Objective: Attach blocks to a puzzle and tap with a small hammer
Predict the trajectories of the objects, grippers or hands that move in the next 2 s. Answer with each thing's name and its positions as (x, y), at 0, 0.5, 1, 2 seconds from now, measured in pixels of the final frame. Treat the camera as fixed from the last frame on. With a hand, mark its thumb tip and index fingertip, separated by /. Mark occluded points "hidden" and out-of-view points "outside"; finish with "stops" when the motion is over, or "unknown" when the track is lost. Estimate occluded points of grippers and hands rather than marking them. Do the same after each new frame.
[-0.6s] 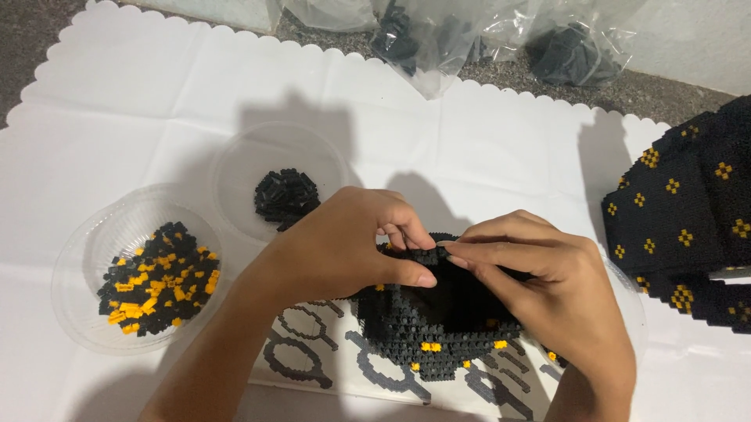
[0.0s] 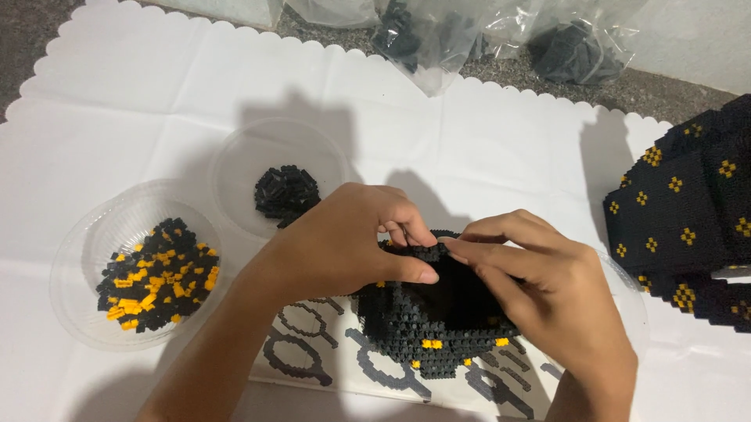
small white hammer: hidden hidden (575, 305) (626, 282)
left hand: (435, 278)/(433, 252) (442, 276)/(434, 259) (449, 279)/(449, 256) (378, 210)/(373, 206)
right hand: (476, 261)/(451, 253) (478, 266)/(451, 253) (575, 329)/(578, 302) (635, 314)/(629, 298)

